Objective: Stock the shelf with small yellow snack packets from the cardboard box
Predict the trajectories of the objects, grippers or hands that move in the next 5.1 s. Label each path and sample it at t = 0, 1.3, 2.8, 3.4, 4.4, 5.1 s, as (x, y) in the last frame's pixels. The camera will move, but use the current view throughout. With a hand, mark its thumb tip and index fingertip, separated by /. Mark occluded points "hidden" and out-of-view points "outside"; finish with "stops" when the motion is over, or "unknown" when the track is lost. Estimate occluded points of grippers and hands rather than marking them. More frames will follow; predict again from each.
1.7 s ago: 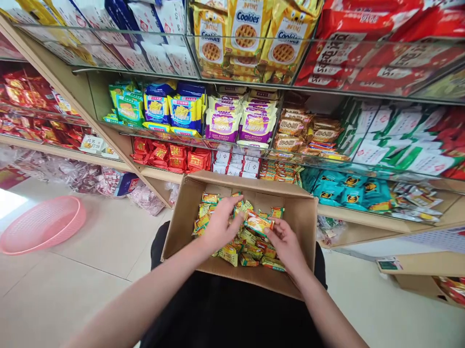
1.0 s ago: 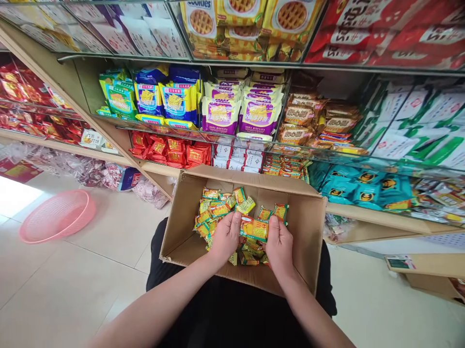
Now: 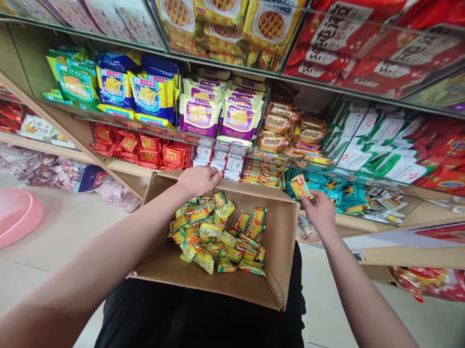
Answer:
bunch of yellow snack packets: hidden hidden (237, 233) (291, 218) hidden hidden
left hand: (222, 174)/(213, 179) (216, 176)/(210, 183) (226, 212)/(231, 227) (238, 200)/(243, 195) (213, 173)/(211, 176) (213, 175)/(210, 178)
right hand: (301, 196)/(307, 192) (303, 192)/(305, 189) (257, 222)/(249, 239) (301, 224)/(297, 212) (282, 181)/(281, 182) (287, 185)/(288, 181)

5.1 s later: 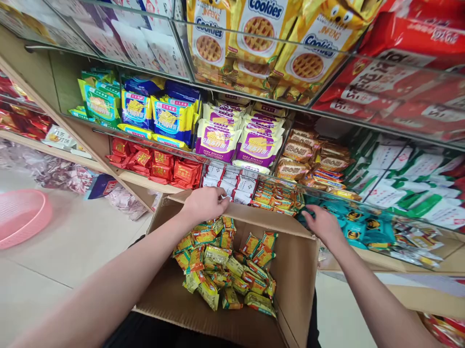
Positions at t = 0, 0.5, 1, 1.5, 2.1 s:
open cardboard box: (229, 268) (225, 273) (213, 273) (223, 272) (223, 272)
bunch of yellow snack packets: hidden hidden hidden (258, 279) (249, 291)
left hand: (227, 198)/(223, 199) (230, 205)/(223, 205) (227, 208)/(218, 207) (234, 232)/(239, 219) (255, 272)/(249, 272)
right hand: (305, 212)/(306, 207) (248, 285)/(246, 262) (254, 281)/(247, 273) (259, 274)/(257, 264) (254, 286)/(248, 277)

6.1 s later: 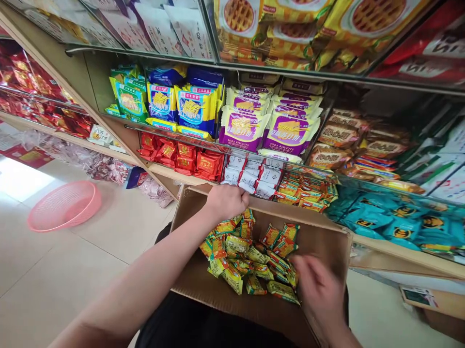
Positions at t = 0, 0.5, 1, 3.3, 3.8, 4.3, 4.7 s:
open cardboard box: (258, 263) (251, 265) (258, 267) (270, 241) (266, 238) (253, 257) (253, 265)
bunch of yellow snack packets: hidden (244, 214) (262, 256) hidden hidden hidden hidden
left hand: (247, 194)/(238, 199) (246, 192)/(237, 198) (258, 241)/(255, 240) (245, 192)/(242, 195) stops
right hand: (297, 256)/(292, 254) (242, 215)/(244, 209) (274, 253)/(272, 250) unknown

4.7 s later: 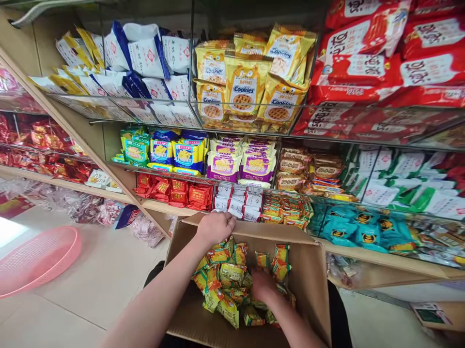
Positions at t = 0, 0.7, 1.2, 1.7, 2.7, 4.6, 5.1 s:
open cardboard box: (246, 285) (251, 286) (251, 286) (251, 286) (251, 286) (261, 267) (261, 269)
bunch of yellow snack packets: hidden (254, 281) (255, 280) (251, 274) (265, 299) hidden hidden
left hand: (235, 217)/(230, 221) (228, 265)/(237, 260) (262, 272)/(258, 267) (256, 287)/(250, 255) (278, 314)/(278, 293) (231, 217)/(229, 221) (231, 216)/(228, 220)
right hand: (259, 286)/(250, 271) (261, 289)/(258, 279) (256, 285)/(256, 278) (268, 276)/(264, 264) (278, 276)/(277, 291) unknown

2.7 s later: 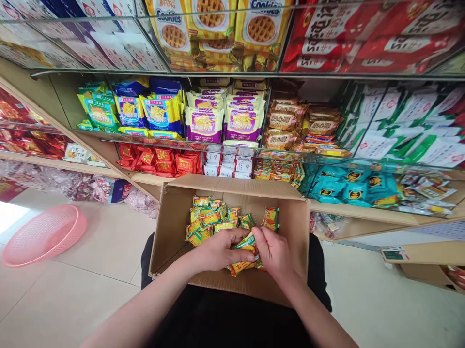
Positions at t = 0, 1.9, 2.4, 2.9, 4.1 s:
open cardboard box: (230, 240) (245, 225) (245, 227) (240, 238) (227, 248)
left hand: (255, 260)/(258, 245) (216, 183)/(215, 187) (215, 182)/(215, 186) (216, 184)/(214, 188) (230, 221)/(232, 217)

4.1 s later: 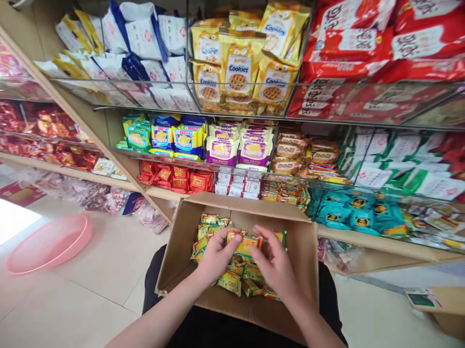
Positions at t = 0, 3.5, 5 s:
open cardboard box: (238, 263) (246, 255) (235, 256)
left hand: (242, 237)/(243, 234) (237, 199)/(233, 205) unknown
right hand: (251, 248)/(251, 230) (299, 186)/(297, 187) (250, 254)/(249, 246)

